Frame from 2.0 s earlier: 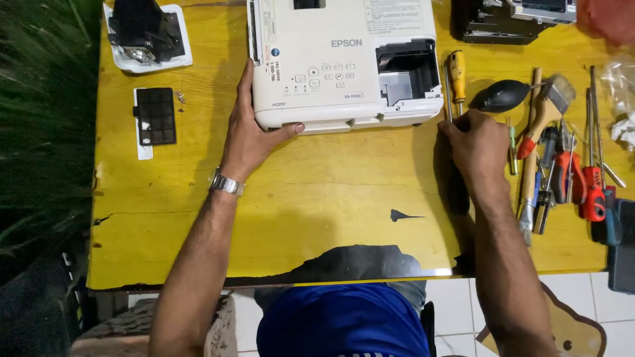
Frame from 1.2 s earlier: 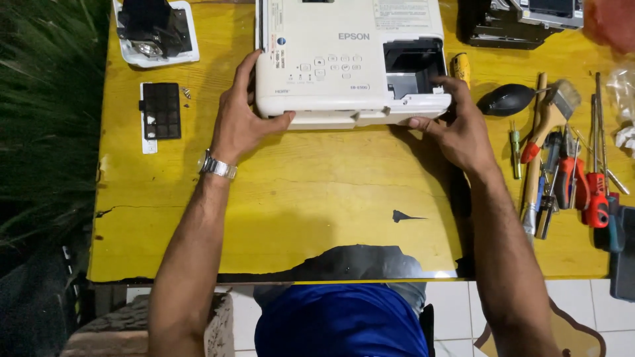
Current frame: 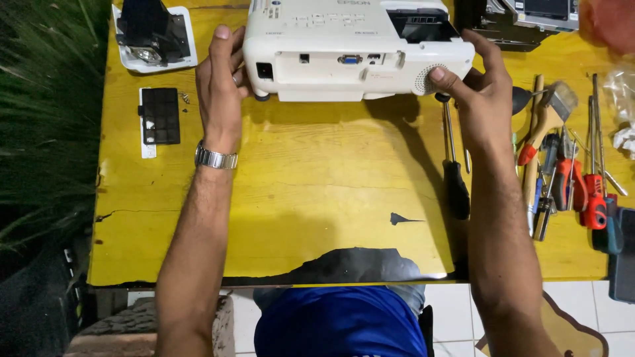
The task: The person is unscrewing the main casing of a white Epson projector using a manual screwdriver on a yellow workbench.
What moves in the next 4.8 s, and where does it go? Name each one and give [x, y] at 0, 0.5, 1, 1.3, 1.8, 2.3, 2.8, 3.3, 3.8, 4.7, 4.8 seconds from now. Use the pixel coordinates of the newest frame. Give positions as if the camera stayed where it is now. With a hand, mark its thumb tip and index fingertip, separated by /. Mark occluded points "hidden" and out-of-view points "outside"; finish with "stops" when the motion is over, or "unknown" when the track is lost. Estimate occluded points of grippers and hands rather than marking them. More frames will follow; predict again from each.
white Epson projector: [355, 46] [349, 54] [342, 37] [360, 37] [366, 89] [348, 91] [344, 93] [347, 92] [345, 93] [349, 89] [349, 89]
yellow-handled screwdriver: [467, 159] [467, 159] [467, 159] [467, 159] [467, 159] [467, 159] [467, 159] [467, 159] [467, 159] [526, 45] [585, 31]
left hand: [221, 37]/[245, 26] [282, 64]/[275, 64] [277, 94]/[254, 44] [278, 112]/[228, 25] [276, 82]/[255, 52] [250, 78]/[255, 50] [249, 79]/[263, 53] [273, 104]/[266, 59] [248, 105]/[254, 54] [250, 91]/[255, 65] [250, 92]/[256, 65]
right hand: [434, 74]/[465, 33] [434, 85]/[443, 79] [426, 99]/[438, 53] [511, 57]/[442, 33] [511, 55]/[457, 39] [448, 85]/[434, 63] [431, 96]/[416, 66] [427, 95]/[416, 68] [433, 90]/[421, 64] [497, 110]/[505, 110] [514, 101]/[523, 99]

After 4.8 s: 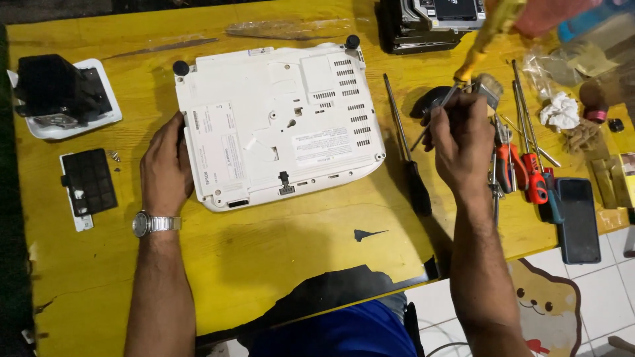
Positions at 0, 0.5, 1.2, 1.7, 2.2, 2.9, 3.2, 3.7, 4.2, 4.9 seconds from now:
yellow-handled screwdriver: [480, 48] [484, 86] [423, 92] [436, 86] [456, 98] [459, 88] [462, 82] [440, 82] [439, 75] [450, 84]
left hand: [182, 141]/[182, 113] [182, 142]/[182, 114] [437, 124]/[466, 35] [502, 102]/[451, 69] [441, 153]/[430, 91] [396, 146]/[404, 138] [409, 150]/[397, 144] [383, 154]/[387, 149] [394, 150]/[388, 142] [382, 161]/[382, 150]
right hand: [439, 111]/[447, 107] [418, 135]/[424, 125] [395, 144]/[406, 127] [400, 146]/[399, 137] [435, 123]/[473, 93] [463, 102]/[508, 53] [465, 91]/[498, 54] [474, 87]/[407, 86] [425, 109]/[424, 95] [406, 134]/[409, 117]

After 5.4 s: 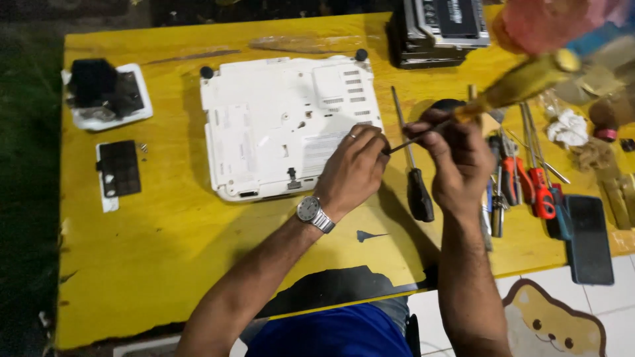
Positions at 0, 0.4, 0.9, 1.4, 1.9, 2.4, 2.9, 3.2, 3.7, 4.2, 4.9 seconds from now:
yellow-handled screwdriver: [501, 93] [454, 115] [443, 115] [442, 106] [429, 122] [411, 129] [399, 130] [389, 141] [387, 130] [397, 125] [386, 124]
small metal casing screw: [386, 153] [320, 155] [233, 158] [142, 162] stops
left hand: [383, 156]/[384, 150] [213, 162]/[209, 158] [147, 157]/[147, 156] [254, 163]/[261, 155] [326, 173]/[333, 166] [350, 173]/[353, 174] [336, 181]/[353, 166] [360, 174]/[369, 171] [366, 170]/[367, 158] [375, 168]/[372, 163] [372, 169]/[367, 165]
right hand: [429, 131]/[433, 119] [415, 130]/[426, 119] [403, 134]/[412, 121] [380, 148]/[388, 133] [377, 159]/[385, 151] [373, 164]/[382, 153] [393, 127]/[419, 100] [405, 146]/[396, 133] [414, 129]/[394, 100] [384, 136]/[398, 97] [409, 141]/[392, 91]

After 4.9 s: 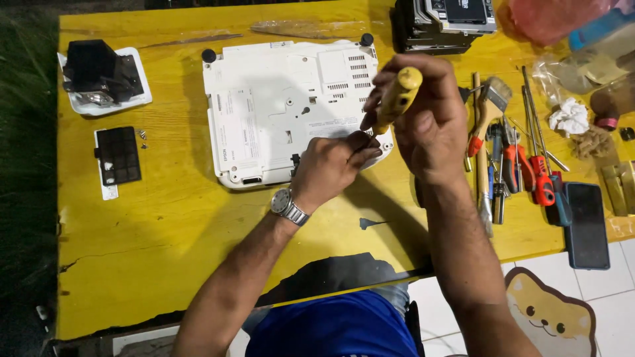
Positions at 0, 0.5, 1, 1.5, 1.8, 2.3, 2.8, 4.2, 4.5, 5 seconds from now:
yellow-handled screwdriver: [395, 101] [390, 101] [410, 101] [434, 92] [443, 78] [382, 111] [376, 114] [348, 127] [339, 119] [378, 113]
small metal casing screw: hidden hidden hidden hidden [331, 147] [158, 140] [140, 134] stops
left hand: [376, 153]/[371, 149] [372, 150]/[358, 154] [361, 157]/[355, 159] [342, 159]/[360, 156] [320, 152]/[335, 143] [161, 141]/[158, 137] [136, 134]/[141, 126] [369, 145]/[323, 119] [351, 125]/[326, 122] [324, 158]/[327, 159]
right hand: [419, 117]/[400, 67] [406, 108]/[380, 95] [367, 142]/[378, 129] [379, 133]/[383, 120] [370, 121]/[373, 99] [337, 145]/[340, 136] [335, 147]/[347, 144] [361, 142]/[357, 98] [331, 132]/[351, 93] [372, 124]/[377, 84]

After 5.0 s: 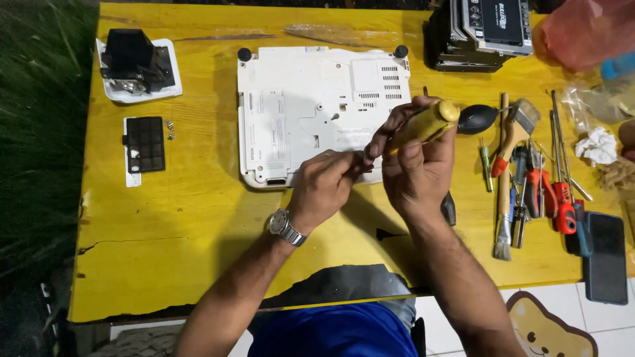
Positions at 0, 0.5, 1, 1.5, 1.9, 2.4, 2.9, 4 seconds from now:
yellow-handled screwdriver: [419, 129] [376, 132] [387, 126] [395, 136] [398, 119] [407, 117] [426, 122] [448, 119]
left hand: [351, 167]/[355, 168] [344, 170]/[348, 169] [340, 173]/[341, 177] [347, 167]/[346, 170] [347, 168]/[345, 169] [344, 171]/[346, 167] [346, 178]/[352, 164] [172, 123]/[173, 120]
right hand: [413, 141]/[420, 100] [351, 172]/[367, 141] [361, 161]/[362, 147] [355, 165]/[360, 157] [359, 161]/[363, 150] [365, 160]/[366, 148] [372, 159]/[368, 132] [380, 150]/[385, 126]

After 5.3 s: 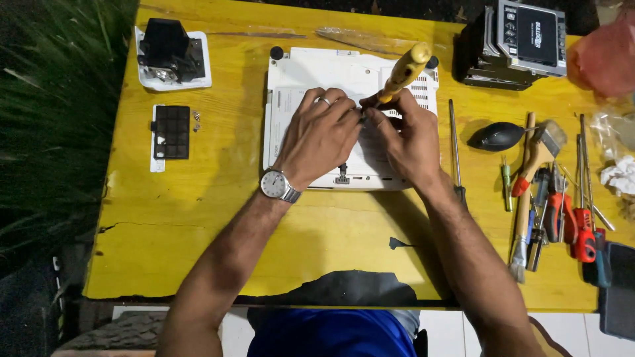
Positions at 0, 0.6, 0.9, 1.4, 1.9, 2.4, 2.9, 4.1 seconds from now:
yellow-handled screwdriver: [402, 75] [389, 77] [383, 76] [398, 72] [397, 73] [383, 72] [380, 79] [388, 67]
left hand: [360, 123]/[358, 118] [353, 123]/[357, 118] [347, 123]/[355, 112] [355, 126]/[359, 110] [362, 114]/[363, 107] [363, 115]/[353, 115] [369, 118]/[352, 118] [347, 115]/[351, 114]
right hand: [373, 111]/[377, 99] [371, 81]/[397, 44] [372, 80]/[388, 41] [386, 73]/[395, 43] [375, 93]/[400, 59] [378, 86]/[385, 70] [362, 114]/[370, 91] [373, 108]/[371, 83]

